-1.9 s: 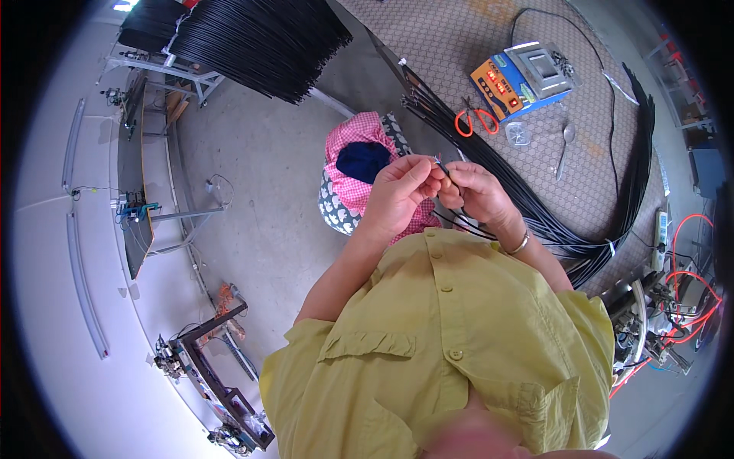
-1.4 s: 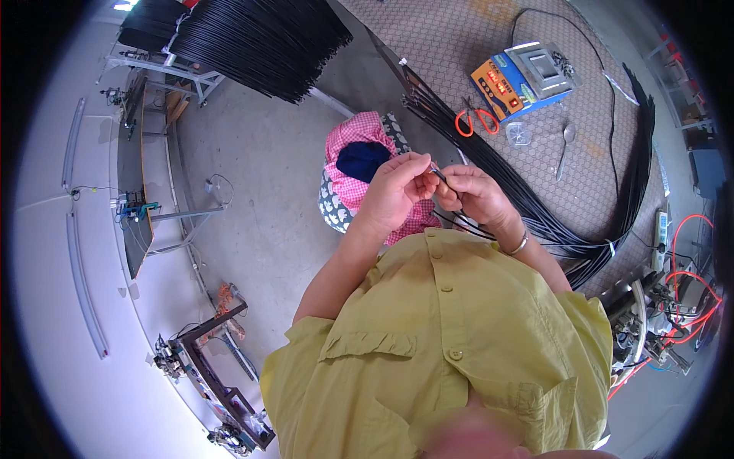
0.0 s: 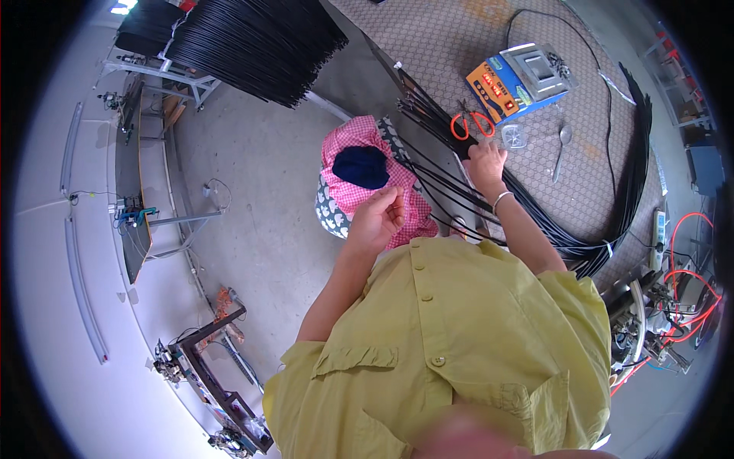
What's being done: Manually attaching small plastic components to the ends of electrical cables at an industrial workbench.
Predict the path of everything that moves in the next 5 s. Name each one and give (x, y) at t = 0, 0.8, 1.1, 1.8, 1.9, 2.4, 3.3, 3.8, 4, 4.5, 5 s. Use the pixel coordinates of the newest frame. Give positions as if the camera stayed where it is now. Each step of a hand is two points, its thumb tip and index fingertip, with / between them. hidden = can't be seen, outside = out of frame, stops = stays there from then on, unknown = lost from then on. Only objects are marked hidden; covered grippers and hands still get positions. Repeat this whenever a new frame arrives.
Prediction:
black electrical cable: hidden (429, 173) (420, 177) (425, 205) (424, 205) (431, 178) (430, 203) (428, 176) (430, 175) (432, 180) (432, 181)
left hand: (390, 189)/(399, 191) (421, 165)/(422, 156) (409, 176)/(405, 172) (401, 202)/(406, 207) (404, 202)/(405, 205) (407, 171)/(417, 167) (410, 181)/(408, 182) (412, 166)/(418, 162) (406, 162)/(419, 164) (407, 161)/(422, 169) (407, 162)/(425, 169)
right hand: (467, 160)/(473, 154) (430, 184)/(431, 177) (426, 186)/(424, 180) (434, 209)/(434, 204) (433, 209)/(432, 205) (442, 179)/(437, 181) (433, 194)/(432, 197) (436, 178)/(432, 183) (439, 179)/(434, 184) stops

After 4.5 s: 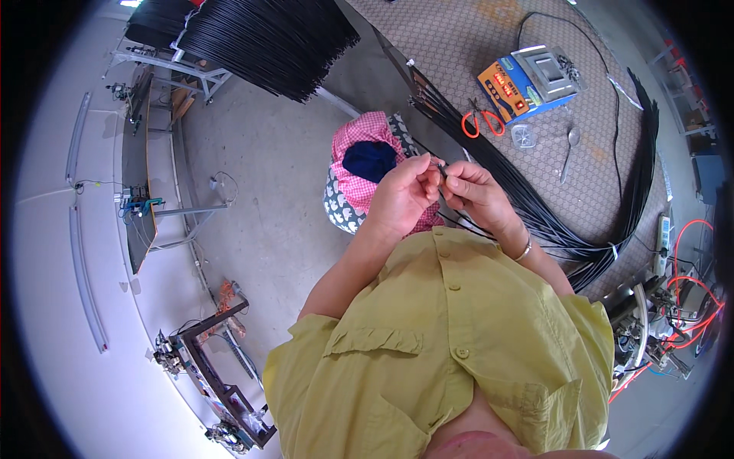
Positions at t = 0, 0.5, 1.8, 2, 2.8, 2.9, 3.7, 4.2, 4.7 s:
black electrical cable: (444, 174) (444, 175) (439, 173) (443, 179) (443, 168) (444, 167) (440, 169) (436, 154) (490, 164)
left hand: (420, 154)/(435, 163) (420, 155)/(437, 163) (427, 167)/(431, 163) (425, 169)/(428, 168) (429, 163)/(432, 159) (424, 160)/(431, 160) (415, 150)/(422, 165) (410, 153)/(419, 158) (401, 180)/(407, 181)
right hand: (454, 179)/(446, 180) (454, 178)/(446, 181) (442, 182)/(452, 178) (448, 187)/(456, 180) (442, 177)/(450, 174) (443, 176)/(451, 173) (441, 179)/(448, 176) (435, 162)/(439, 155) (479, 157)/(484, 149)

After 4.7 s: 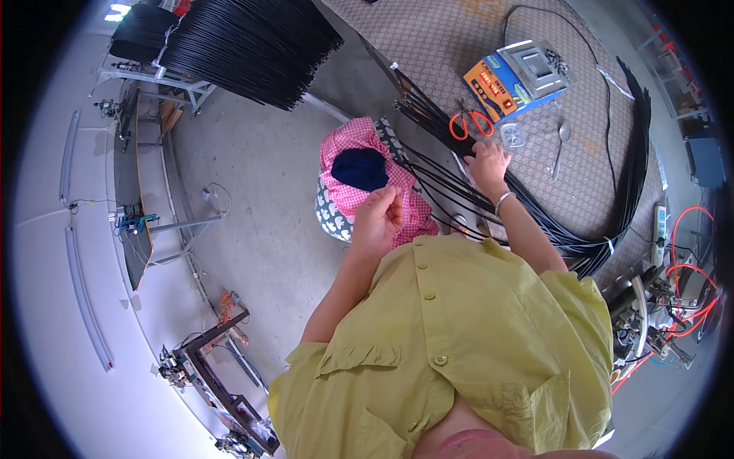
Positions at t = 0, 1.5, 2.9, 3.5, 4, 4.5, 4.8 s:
black electrical cable: hidden (444, 180) (436, 203) (432, 173) (433, 179) stops
left hand: (390, 189)/(397, 190) (402, 172)/(410, 178) (416, 187)/(415, 184) (415, 163)/(420, 157) (404, 160)/(416, 172) (403, 162)/(421, 169) (409, 171)/(421, 168)
right hand: (470, 158)/(475, 150) (450, 185)/(446, 182) (440, 199)/(439, 201) (440, 175)/(437, 180) (443, 181)/(438, 187) stops

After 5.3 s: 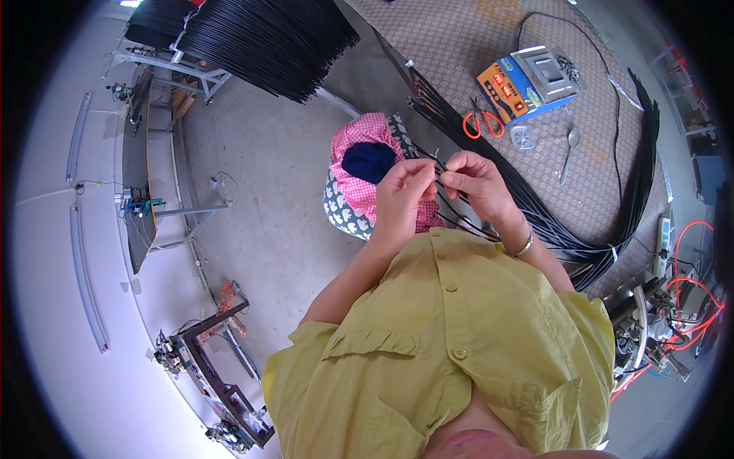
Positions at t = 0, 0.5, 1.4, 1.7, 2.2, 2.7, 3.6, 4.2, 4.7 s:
black electrical cable: (442, 170) (437, 173) (439, 167) (437, 168) (438, 170) (438, 169) (485, 162) hidden hidden
black electrical cable: hidden hidden hidden hidden hidden hidden hidden (456, 172) (440, 161)
left hand: (426, 169)/(430, 164) (425, 167)/(427, 161) (422, 159)/(424, 154) (421, 162)/(425, 157) (411, 154)/(421, 164) (415, 157)/(425, 162) (404, 178)/(411, 179) (431, 155)/(434, 148) (429, 155)/(427, 143)
right hand: (447, 176)/(450, 173) (441, 181)/(450, 176) (440, 178)/(449, 173) (439, 178)/(447, 174) (440, 182)/(448, 177) (442, 180)/(448, 176) (478, 160)/(479, 152) (465, 181)/(466, 174) (445, 169)/(446, 164)

